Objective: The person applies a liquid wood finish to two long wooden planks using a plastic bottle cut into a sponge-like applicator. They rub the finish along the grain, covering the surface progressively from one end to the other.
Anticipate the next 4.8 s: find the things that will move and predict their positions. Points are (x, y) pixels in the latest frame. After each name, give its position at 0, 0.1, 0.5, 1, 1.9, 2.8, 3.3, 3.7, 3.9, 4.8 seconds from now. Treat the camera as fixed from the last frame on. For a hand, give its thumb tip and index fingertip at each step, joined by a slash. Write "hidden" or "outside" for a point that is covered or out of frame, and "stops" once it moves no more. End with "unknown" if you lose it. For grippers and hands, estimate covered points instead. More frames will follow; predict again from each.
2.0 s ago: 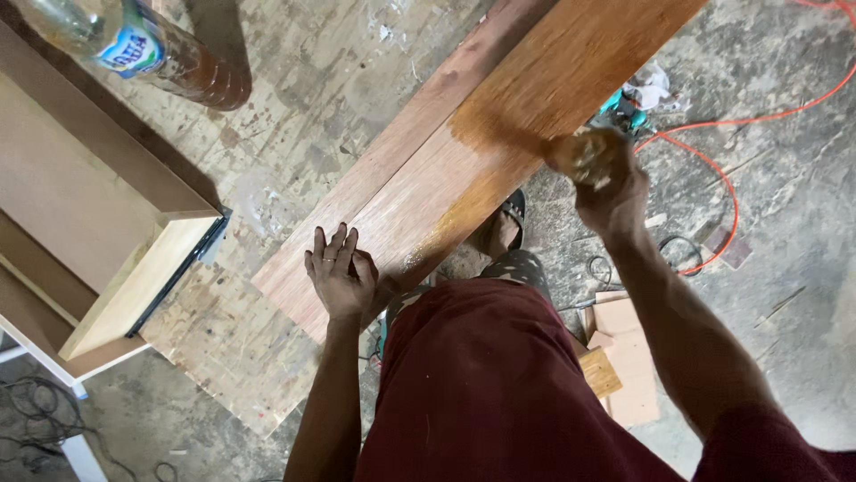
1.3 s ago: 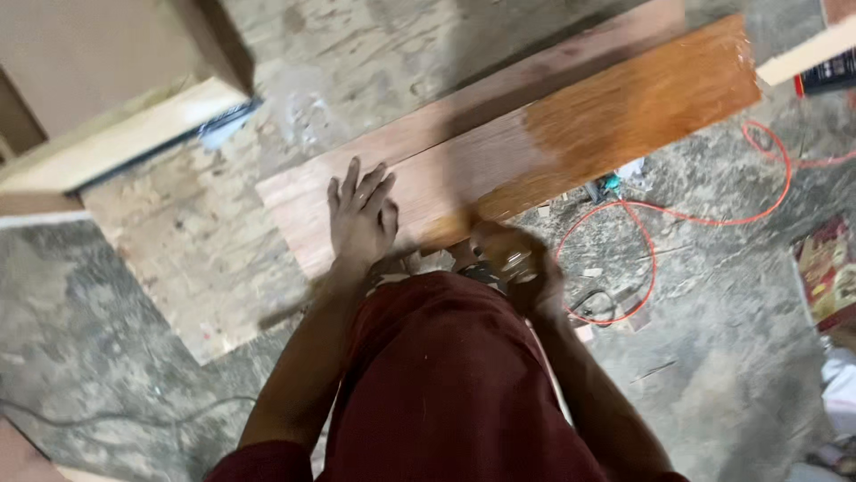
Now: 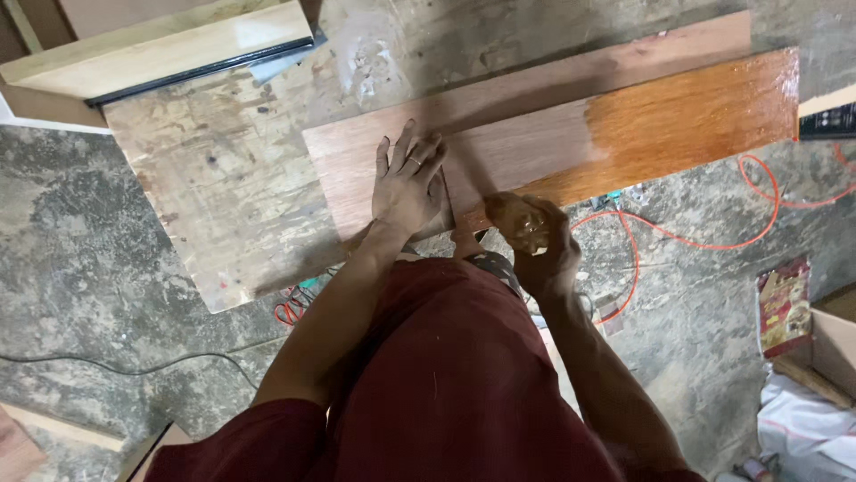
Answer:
cut plastic bottle applicator: (522, 222) (510, 224) (489, 232) (711, 193) (747, 176) (489, 187) (479, 198) (493, 207) (491, 148) (482, 208)
left hand: (436, 176)/(450, 149) (436, 176)/(450, 149) (435, 177)/(450, 148) (444, 172)/(463, 150) (430, 221)/(410, 219) (449, 232)/(459, 233) (454, 225)/(461, 223) (455, 230)/(463, 227) stops
right hand: (510, 247)/(525, 216) (506, 235)/(519, 213) (478, 231)/(490, 203) (678, 189)/(708, 183) (753, 192)/(743, 184) (486, 207)/(484, 165) (488, 194)/(476, 179) (518, 178)/(505, 180) (495, 167)/(492, 133) (496, 196)/(463, 187)

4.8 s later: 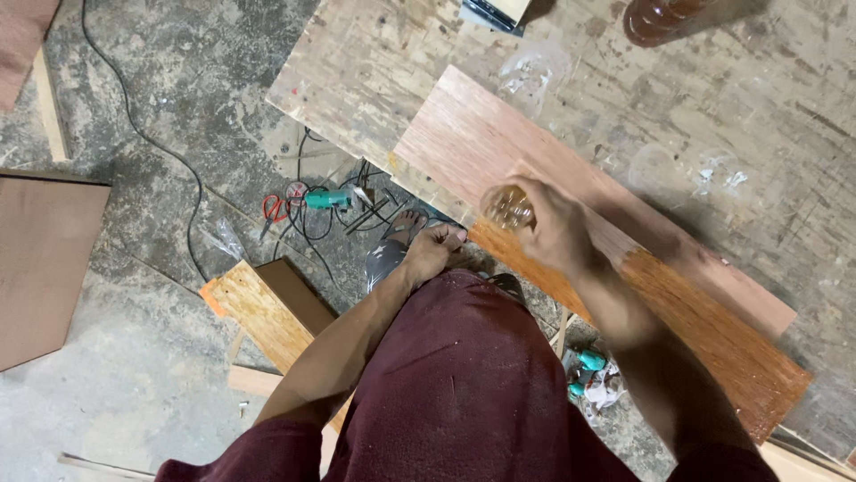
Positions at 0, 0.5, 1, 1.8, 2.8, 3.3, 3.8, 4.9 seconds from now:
cut plastic bottle applicator: (508, 206) (526, 208) (556, 140) (552, 150) (650, 271) (641, 253) (647, 259) (675, 261)
left hand: (460, 235)/(464, 241) (460, 234)/(465, 241) (461, 235)/(464, 242) (462, 236)/(464, 243) (493, 183)/(508, 176) (493, 181)/(506, 177) (494, 184)/(512, 180) (501, 195)/(517, 191)
right hand: (526, 211)/(514, 174) (533, 224)/(533, 188) (532, 154)/(559, 119) (533, 167)/(564, 129) (625, 260)/(668, 267) (629, 255)/(658, 253) (627, 259)/(664, 261) (649, 263)/(688, 256)

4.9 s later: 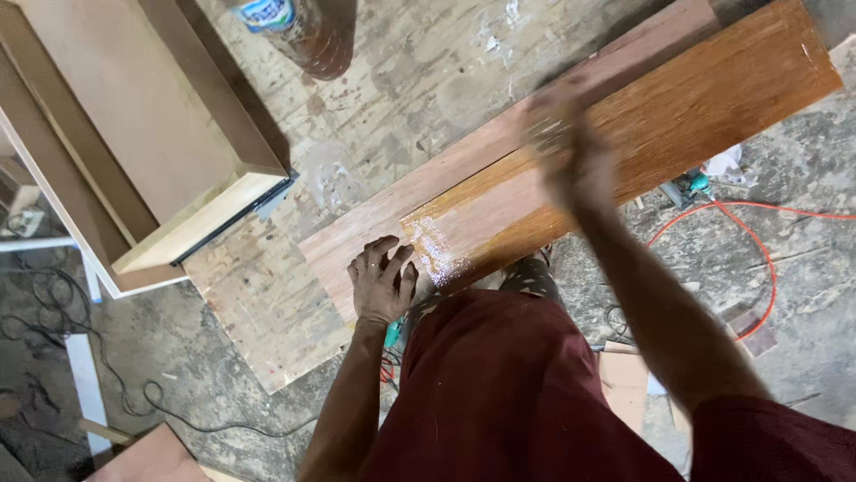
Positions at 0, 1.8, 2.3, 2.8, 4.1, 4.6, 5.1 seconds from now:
cut plastic bottle applicator: (551, 130) (725, 44) (667, 79) outside (778, 95) (699, 126) (513, 231)
left hand: (412, 267)/(416, 249) (414, 268)/(414, 253) (427, 265)/(421, 247) (431, 255)/(414, 250) (421, 254)/(406, 251) (424, 261)/(407, 250) (418, 264)/(411, 247)
right hand: (542, 154)/(552, 117) (676, 66)/(726, 26) (645, 123)/(662, 87) outside (732, 105)/(773, 86) (688, 147)/(703, 133) (527, 230)/(526, 227)

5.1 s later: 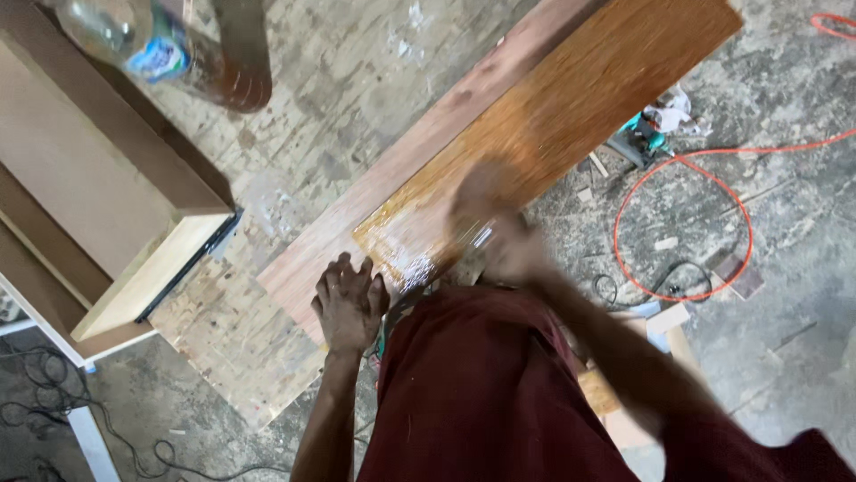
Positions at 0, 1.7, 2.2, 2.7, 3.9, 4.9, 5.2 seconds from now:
cut plastic bottle applicator: (477, 228) (432, 270) (407, 295) (420, 275) (393, 224) (417, 244) (425, 230)
right hand: (490, 224)/(489, 222) (462, 268)/(444, 249) (433, 309)/(401, 266) (438, 281)/(432, 243) (405, 229)/(384, 211) (435, 234)/(418, 221) (450, 232)/(438, 220)

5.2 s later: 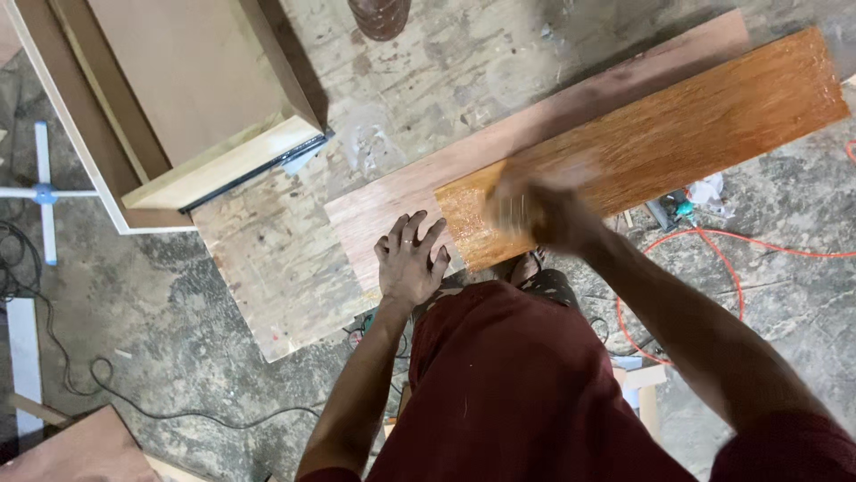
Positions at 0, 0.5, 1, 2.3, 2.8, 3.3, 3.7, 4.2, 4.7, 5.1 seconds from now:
cut plastic bottle applicator: (512, 206) (516, 223) (528, 165) (502, 206) (543, 217) (557, 171) (484, 208) (520, 198) (621, 163) (605, 147)
right hand: (536, 215)/(530, 200) (541, 227)/(518, 205) (526, 191)/(531, 166) (519, 220)/(504, 195) (553, 227)/(546, 189) (563, 204)/(561, 172) (495, 222)/(477, 180) (543, 210)/(525, 181) (608, 190)/(616, 157) (600, 169)/(604, 144)

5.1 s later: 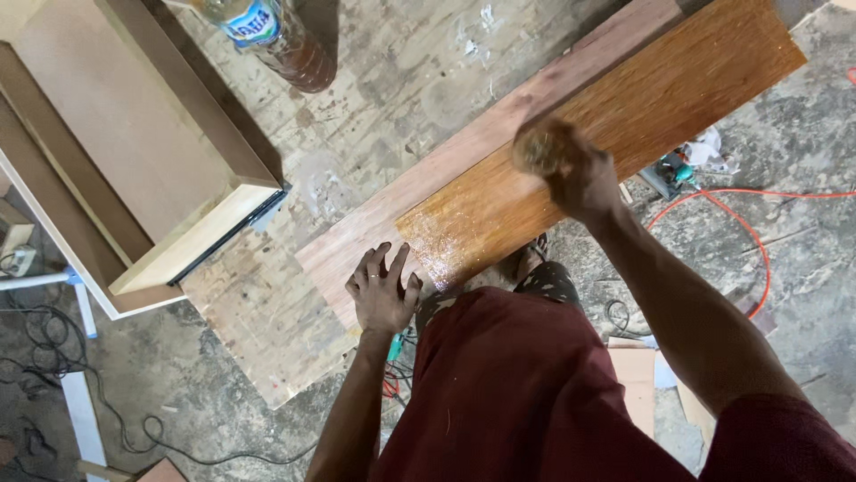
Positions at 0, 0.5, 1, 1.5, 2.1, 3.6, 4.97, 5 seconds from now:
cut plastic bottle applicator: (542, 149) (512, 200) (568, 157) (584, 164) (615, 145) (461, 193) (652, 97) (681, 79)
right hand: (543, 170)/(540, 146) (521, 197)/(518, 169) (580, 167)/(586, 139) (578, 191)/(585, 170) (602, 169)/(612, 131) (495, 179)/(463, 161) (669, 104)/(665, 91) (683, 93)/(687, 78)

